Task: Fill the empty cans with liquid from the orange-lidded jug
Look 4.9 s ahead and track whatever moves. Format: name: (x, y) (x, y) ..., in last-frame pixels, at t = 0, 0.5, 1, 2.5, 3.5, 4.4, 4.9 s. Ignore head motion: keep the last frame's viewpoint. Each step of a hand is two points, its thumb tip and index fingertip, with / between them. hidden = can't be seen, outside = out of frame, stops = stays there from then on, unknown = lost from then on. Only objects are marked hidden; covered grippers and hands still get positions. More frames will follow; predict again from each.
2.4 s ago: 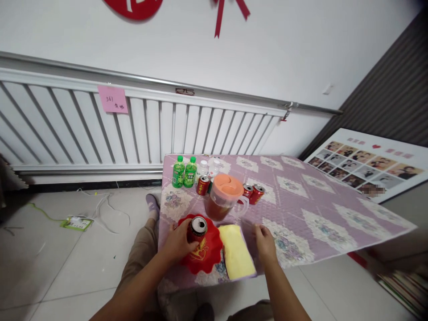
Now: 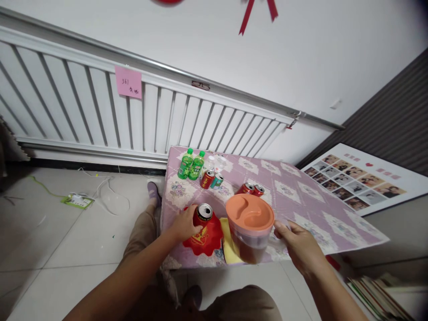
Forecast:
right hand: (272, 220)/(280, 235) (266, 218)/(276, 231) (260, 216)/(268, 228) (254, 213)/(263, 223) (252, 211)/(264, 222) (249, 208)/(267, 221) (248, 209)/(265, 222)

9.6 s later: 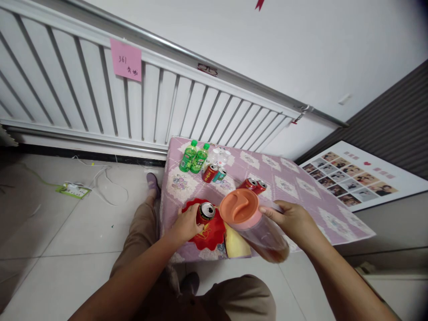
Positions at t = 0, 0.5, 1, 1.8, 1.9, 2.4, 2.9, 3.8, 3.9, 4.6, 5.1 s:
clear jug with orange lid: (253, 226) (253, 226) (253, 226) (252, 226) (252, 226) (252, 226) (251, 226) (245, 227) (245, 227) (257, 201) (236, 188)
right hand: (257, 206)/(273, 219) (257, 206)/(274, 219) (257, 206)/(272, 219) (257, 206)/(272, 218) (256, 206)/(272, 218) (255, 206)/(270, 218) (254, 206)/(270, 219) (256, 211)/(266, 222) (257, 212)/(269, 224) (281, 197)/(285, 212) (254, 192)/(249, 196)

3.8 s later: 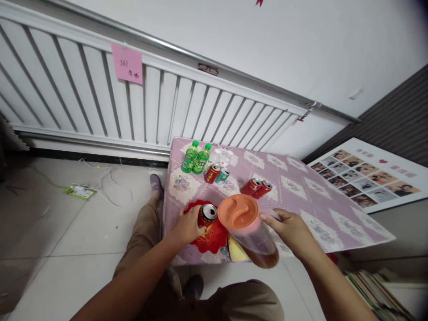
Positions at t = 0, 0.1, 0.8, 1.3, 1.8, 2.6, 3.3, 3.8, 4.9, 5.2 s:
clear jug with orange lid: (247, 230) (248, 229) (260, 203) (239, 189) (237, 192) (237, 192) (237, 192) (237, 192) (205, 173) (204, 176)
right hand: (259, 213)/(271, 225) (260, 214)/(273, 226) (286, 199)/(291, 214) (258, 193)/(253, 197) (259, 208)/(259, 206) (237, 224)/(237, 220) (237, 224)/(237, 220) (253, 214)/(254, 209) (223, 171)/(222, 181) (226, 177)/(222, 178)

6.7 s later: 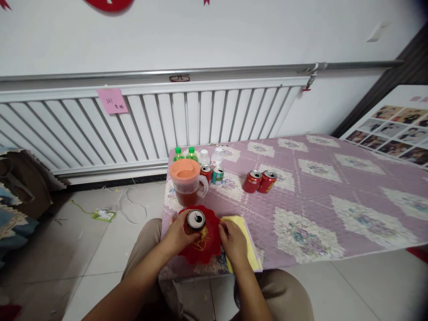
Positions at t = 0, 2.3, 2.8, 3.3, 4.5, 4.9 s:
red can with black rim: (195, 224) hidden hidden (278, 193) stops
red can with gold lettering: (206, 174) (206, 174) (206, 174) (206, 174) hidden (217, 177)
left hand: (196, 235)/(195, 211) (246, 240)/(248, 228) (241, 237)/(242, 228) (233, 190)/(238, 181) unknown

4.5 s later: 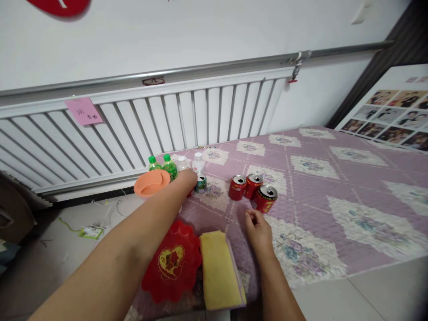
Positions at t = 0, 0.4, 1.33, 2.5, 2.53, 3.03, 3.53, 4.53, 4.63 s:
red can with gold lettering: hidden (194, 186) (170, 248) (167, 248) (166, 248) (166, 250) (166, 248) (155, 250) (156, 250)
right hand: (246, 213)/(245, 213) (246, 214)/(245, 214) (241, 214)/(241, 214) (242, 215)/(242, 214) (242, 215)/(242, 214) (241, 216)/(241, 215) (234, 239)/(239, 234) (180, 272)/(184, 254) (180, 273)/(184, 254)

